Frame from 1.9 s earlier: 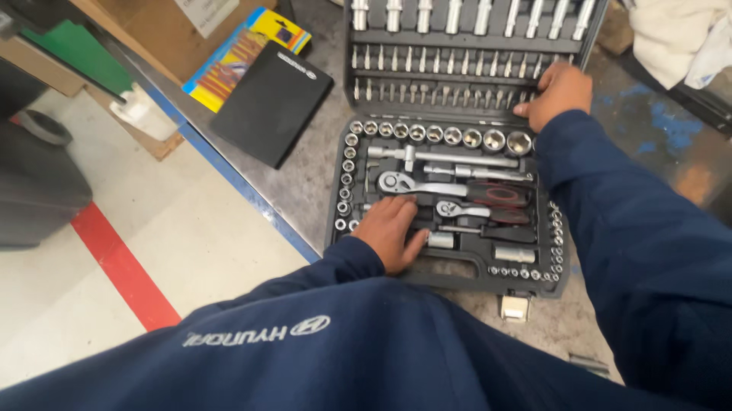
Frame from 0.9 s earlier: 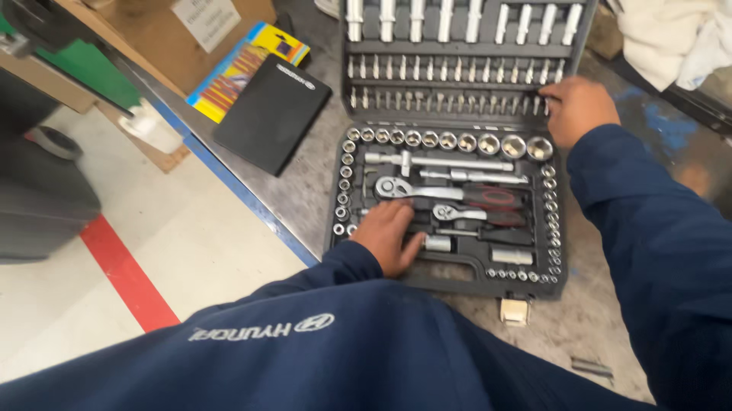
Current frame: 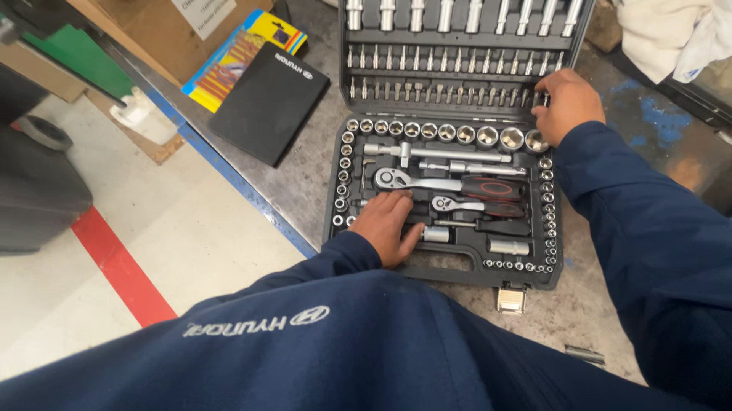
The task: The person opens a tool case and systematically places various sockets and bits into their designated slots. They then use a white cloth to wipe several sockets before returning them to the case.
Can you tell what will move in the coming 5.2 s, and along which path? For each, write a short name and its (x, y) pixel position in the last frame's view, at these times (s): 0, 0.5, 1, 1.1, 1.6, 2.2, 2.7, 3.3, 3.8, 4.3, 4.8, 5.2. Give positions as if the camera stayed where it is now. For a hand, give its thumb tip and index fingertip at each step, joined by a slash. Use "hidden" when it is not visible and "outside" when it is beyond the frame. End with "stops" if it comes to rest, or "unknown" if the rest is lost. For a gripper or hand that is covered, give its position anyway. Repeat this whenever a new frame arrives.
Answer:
short chrome bit socket: (546, 99) (545, 100) (536, 100) (532, 99) (534, 90) (543, 95) stops
right hand: (534, 110)/(539, 87) (543, 90)/(551, 81) (539, 101)/(536, 94) (538, 102)/(535, 95) (540, 100)/(543, 100) (537, 108)/(551, 91) (537, 110)/(552, 91) (554, 103)/(556, 100) (550, 101)/(548, 95) (541, 100)/(575, 82) (549, 99)/(561, 104) (547, 106)/(572, 83)

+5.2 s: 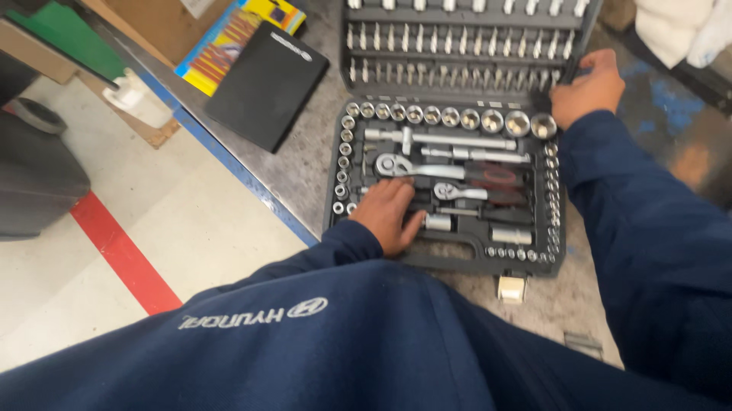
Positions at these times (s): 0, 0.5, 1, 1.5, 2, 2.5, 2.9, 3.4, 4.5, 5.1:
chrome bit socket: (568, 45) (568, 45) (568, 45) (568, 45) (568, 45) (568, 45) (568, 45) hidden (556, 52) (552, 50)
right hand: (557, 90)/(584, 66) (562, 89)/(564, 79) (559, 85)/(569, 76) (560, 80)/(565, 70) (551, 85)/(556, 74) (548, 75)/(557, 69) (562, 73)/(568, 69) (557, 37)/(569, 44) (564, 42)/(569, 40) (560, 58)/(563, 44)

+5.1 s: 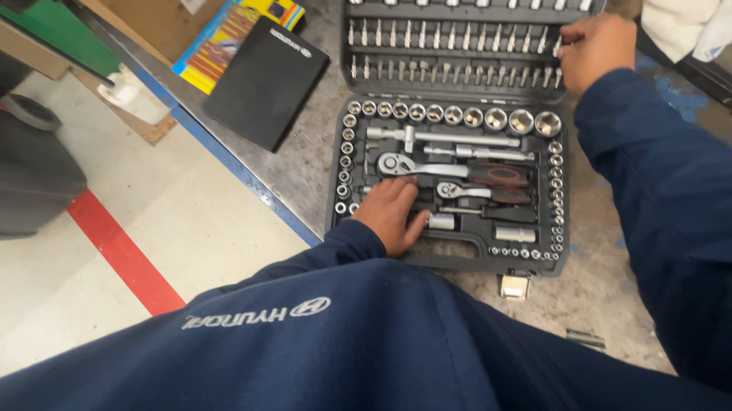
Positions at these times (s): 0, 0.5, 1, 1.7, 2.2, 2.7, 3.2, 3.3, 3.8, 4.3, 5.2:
chrome bit socket: (558, 47) (580, 38) (583, 37) hidden hidden (517, 78) (360, 289) (323, 336) outside outside (596, 26)
left hand: (425, 216)/(416, 191) (426, 212)/(417, 187) (427, 214)/(418, 189) (426, 212)/(417, 185) (427, 215)/(418, 190) (423, 209)/(413, 187) (410, 188)/(411, 165) (398, 198)/(396, 174) (354, 229)/(364, 207) (371, 235)/(371, 209) (416, 240)/(409, 220)
right hand: (565, 54)/(568, 39) (574, 45)/(615, 24) (567, 48)/(586, 43) (582, 28)/(603, 27) (588, 53)/(588, 44) (543, 64)/(535, 71) (442, 187)/(441, 162) (434, 203)/(436, 178) (386, 244)/(389, 220) (380, 251)/(381, 231) (591, 30)/(598, 23)

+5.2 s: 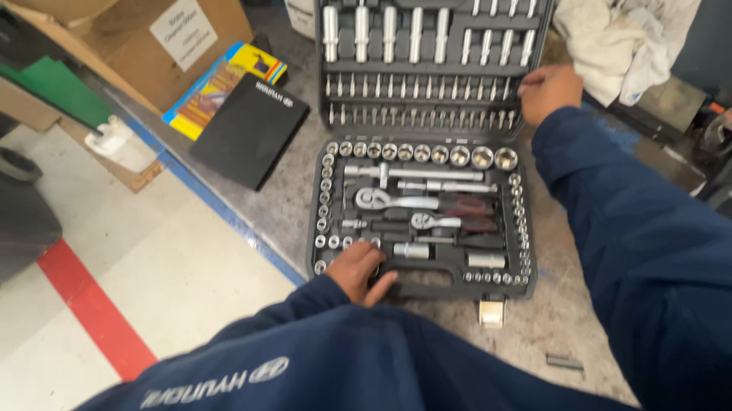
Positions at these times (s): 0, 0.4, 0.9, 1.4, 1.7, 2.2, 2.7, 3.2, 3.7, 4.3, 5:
right hand: (522, 91)/(527, 86) (519, 97)/(525, 85) (515, 88)/(520, 90) (514, 92)/(516, 97) (523, 99)/(520, 103) (520, 98)/(520, 96) (524, 101)/(524, 101) (507, 83)/(512, 79) (492, 78)/(506, 81) (544, 61)/(542, 59) (496, 83)/(503, 82)

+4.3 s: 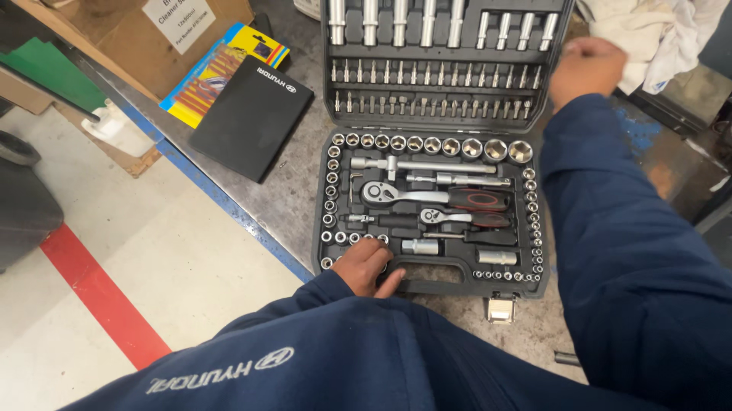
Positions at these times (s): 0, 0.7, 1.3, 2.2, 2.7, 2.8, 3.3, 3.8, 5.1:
right hand: (569, 41)/(567, 39) (514, 66)/(522, 64) (497, 65)/(506, 73) (499, 69)/(504, 70) (490, 88)/(497, 85) (487, 90)/(493, 87) (504, 69)/(507, 72) (499, 72)/(505, 72) (516, 72)/(521, 60)

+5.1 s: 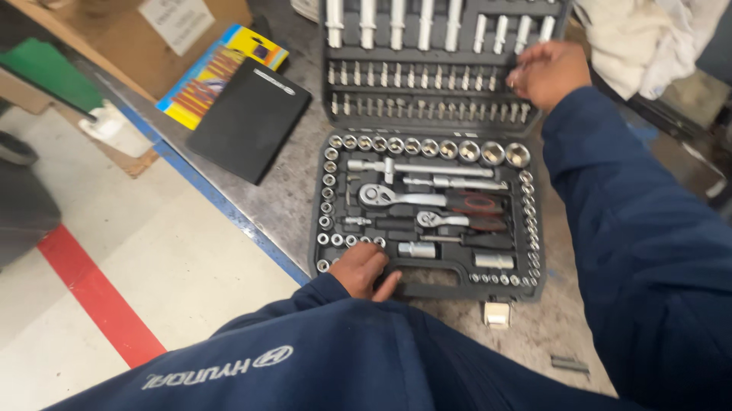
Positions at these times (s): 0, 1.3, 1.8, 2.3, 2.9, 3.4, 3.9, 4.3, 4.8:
chrome bit socket: hidden hidden (484, 82) (484, 82) (484, 81) (489, 75) (494, 68) hidden hidden
left hand: (394, 276)/(385, 263) (397, 275)/(383, 266) (395, 276)/(384, 264) (394, 276)/(383, 266) (396, 271)/(385, 260) (396, 280)/(385, 265) (397, 276)/(382, 267) (405, 254)/(394, 251) (450, 104)/(456, 82)
right hand: (513, 77)/(518, 64) (493, 93)/(501, 75) (478, 81)/(491, 73) (481, 71)/(487, 76) (495, 64)/(493, 58) (470, 74)/(473, 80) (482, 71)/(485, 75) (476, 67)/(481, 70) (467, 84)/(474, 80)

